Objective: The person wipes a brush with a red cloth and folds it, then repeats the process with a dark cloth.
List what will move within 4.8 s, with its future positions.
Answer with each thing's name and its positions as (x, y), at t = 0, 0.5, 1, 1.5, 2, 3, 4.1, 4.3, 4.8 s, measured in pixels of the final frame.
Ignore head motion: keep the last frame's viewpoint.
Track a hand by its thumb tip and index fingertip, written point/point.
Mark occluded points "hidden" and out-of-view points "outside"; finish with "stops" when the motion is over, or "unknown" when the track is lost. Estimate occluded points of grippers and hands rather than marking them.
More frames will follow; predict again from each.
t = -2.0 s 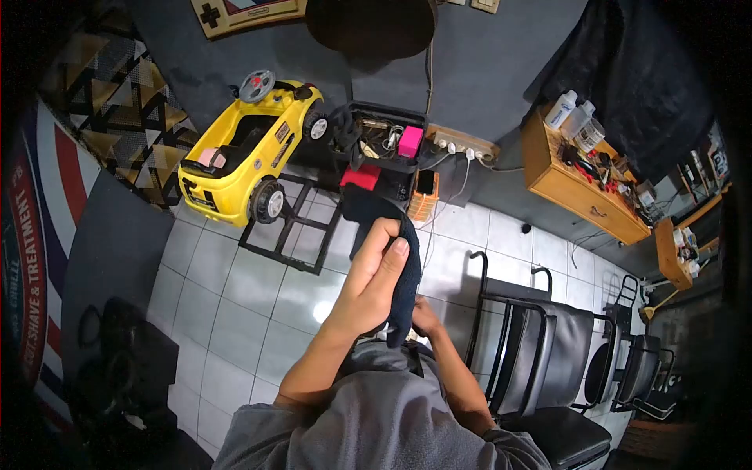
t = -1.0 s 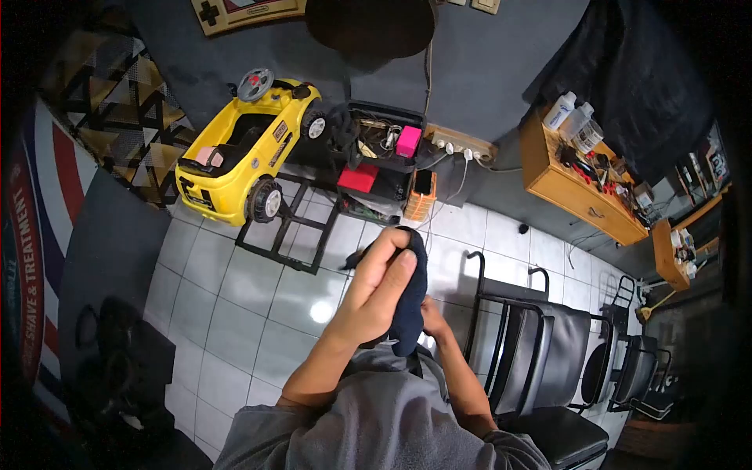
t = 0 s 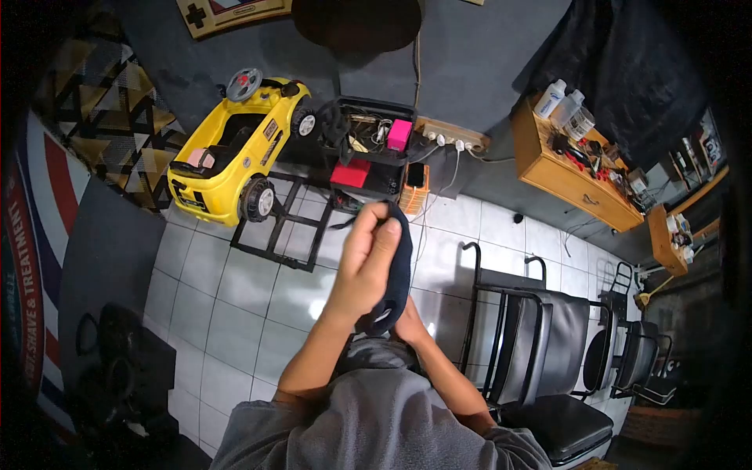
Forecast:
dark navy cloth: (398, 268) (344, 259) (375, 253) (329, 267) (369, 240) (375, 268) (377, 241) (348, 231) (326, 235)
wooden brush: (410, 334) (404, 336) (408, 326) (411, 317) (408, 302) (393, 229) (377, 316) (376, 323) (396, 236)
left hand: (394, 222)/(399, 221) (303, 210)/(313, 195) (354, 214)/(360, 206) (284, 213)/(275, 196) (394, 257)/(379, 202) (372, 259)/(339, 188) (380, 246)/(326, 179) (355, 238)/(297, 173) (348, 249)/(278, 193)
right hand: (397, 288)/(379, 289) (403, 344)/(406, 327) (378, 291)/(366, 291) (414, 332)/(421, 331) (386, 292)/(375, 309) (403, 290)/(388, 298) (375, 312)/(371, 308) (382, 323)/(391, 330) (411, 268)/(397, 285)

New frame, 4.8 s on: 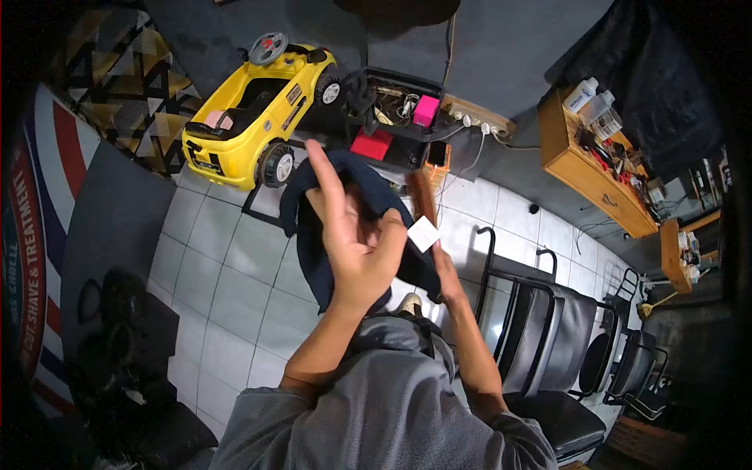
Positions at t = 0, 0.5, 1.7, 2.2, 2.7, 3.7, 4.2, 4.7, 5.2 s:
dark navy cloth: (370, 200) (358, 187) (345, 228) (342, 205) (340, 208) (393, 197) (367, 222) (398, 211) (419, 242)
wooden brush: (424, 211) (390, 298) hidden (379, 190) hidden hidden (453, 204) (456, 214) (459, 225)
left hand: (393, 217)/(320, 149) (373, 206)/(303, 138) (309, 187)/(225, 155) (365, 220)/(279, 180) (347, 221)/(278, 172) (397, 220)/(340, 138) (423, 242)/(410, 167) (392, 231)/(360, 136) (415, 248)/(430, 241)
right hand: (437, 245)/(421, 262) (392, 294)/(395, 298) (410, 317)/(420, 319) (391, 271)/(379, 278) (407, 315)/(414, 315) (407, 310)/(412, 310) (443, 247)/(428, 263) (409, 298)/(405, 305) (459, 254)/(439, 268)

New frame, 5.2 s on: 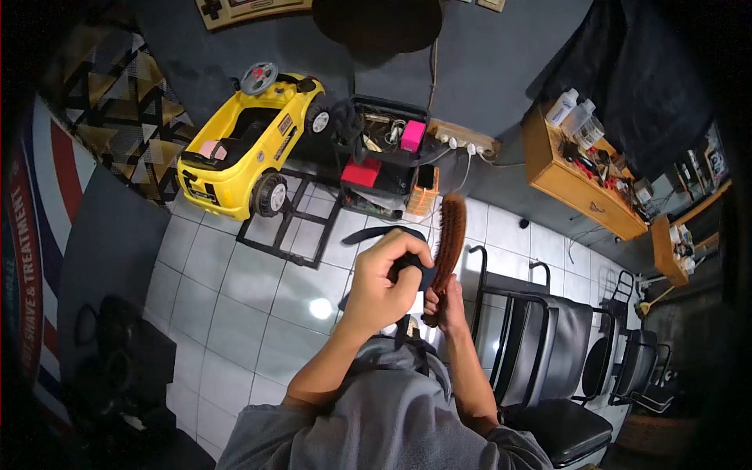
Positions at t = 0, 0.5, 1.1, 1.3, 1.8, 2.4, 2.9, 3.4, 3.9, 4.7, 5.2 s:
dark navy cloth: (409, 266) (369, 296) (371, 310) (360, 309) (342, 340) (347, 326) (364, 323) (386, 265) (384, 294) (384, 308) (379, 290)
wooden brush: (448, 247) (400, 325) (401, 271) (378, 282) (343, 311) (381, 299) (384, 295) (412, 273) (443, 248) (427, 261) (417, 312)
left hand: (406, 271)/(419, 264) (359, 313)/(362, 319) (368, 321)/(384, 303) (341, 319)/(348, 301) (349, 334)/(349, 311) (313, 331)/(322, 320) (319, 311)/(326, 306) (327, 310)/(343, 302) (339, 270)/(353, 253) (336, 286)/(349, 275) (346, 333)/(354, 327)
right hand: (450, 275)/(431, 289) (406, 330)/(415, 333) (388, 324)/(391, 306) (396, 321)/(395, 308) (365, 335)/(364, 324) (399, 337)/(399, 330) (410, 316)/(414, 307) (438, 319)/(440, 309) (453, 288)/(456, 278) (448, 297)/(447, 290) (439, 337)/(438, 331)

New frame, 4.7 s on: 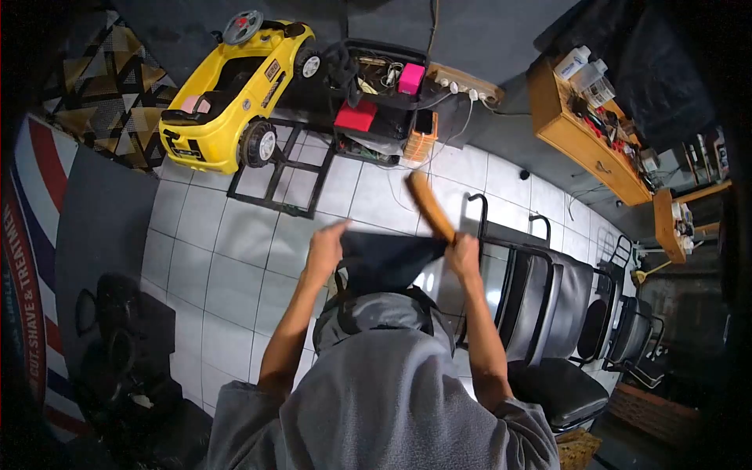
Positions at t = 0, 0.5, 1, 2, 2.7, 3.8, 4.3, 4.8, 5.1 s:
dark navy cloth: (385, 258) (379, 238) (388, 246) (363, 236) (419, 259) (409, 251) (432, 259) (429, 255) (447, 246)
wooden brush: (431, 208) (420, 262) (482, 209) (430, 249) (469, 268) (435, 282) (468, 289) (506, 272) (506, 263)
left hand: (333, 237)/(347, 224) (345, 287)/(354, 279) (346, 208)/(354, 195) (365, 234)/(373, 226) (412, 280)/(405, 266) (408, 279)/(399, 270) (407, 277)/(409, 261) (373, 271)/(369, 263) (373, 261)/(374, 251)
right hand: (453, 247)/(452, 240) (443, 289)/(442, 283) (463, 242)/(460, 238) (423, 268)/(425, 262) (437, 253)/(444, 242) (426, 292)/(422, 247) (449, 296)/(448, 244) (480, 269)/(482, 253) (482, 249)/(495, 240)

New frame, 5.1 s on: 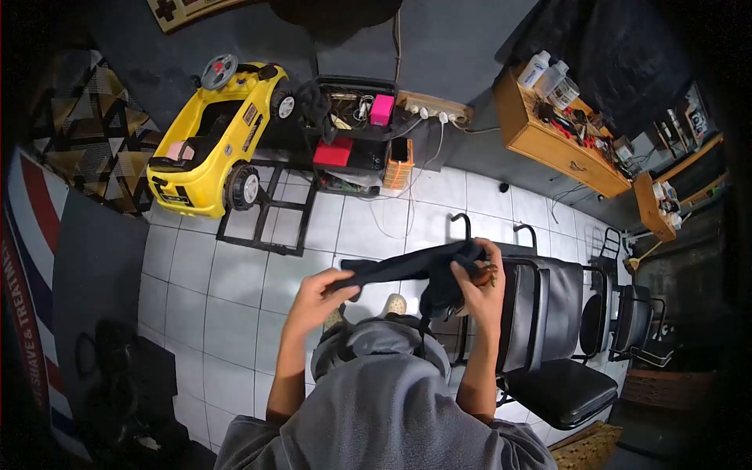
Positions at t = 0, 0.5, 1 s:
dark navy cloth: (423, 268) (402, 272) (403, 265)
wooden brush: (482, 276) (447, 288) (428, 292)
left hand: (356, 290)/(357, 281) (407, 274)/(406, 269) (394, 270)/(395, 264)
right hand: (456, 266)/(469, 256) (423, 279)/(432, 266) (406, 276)/(412, 269)

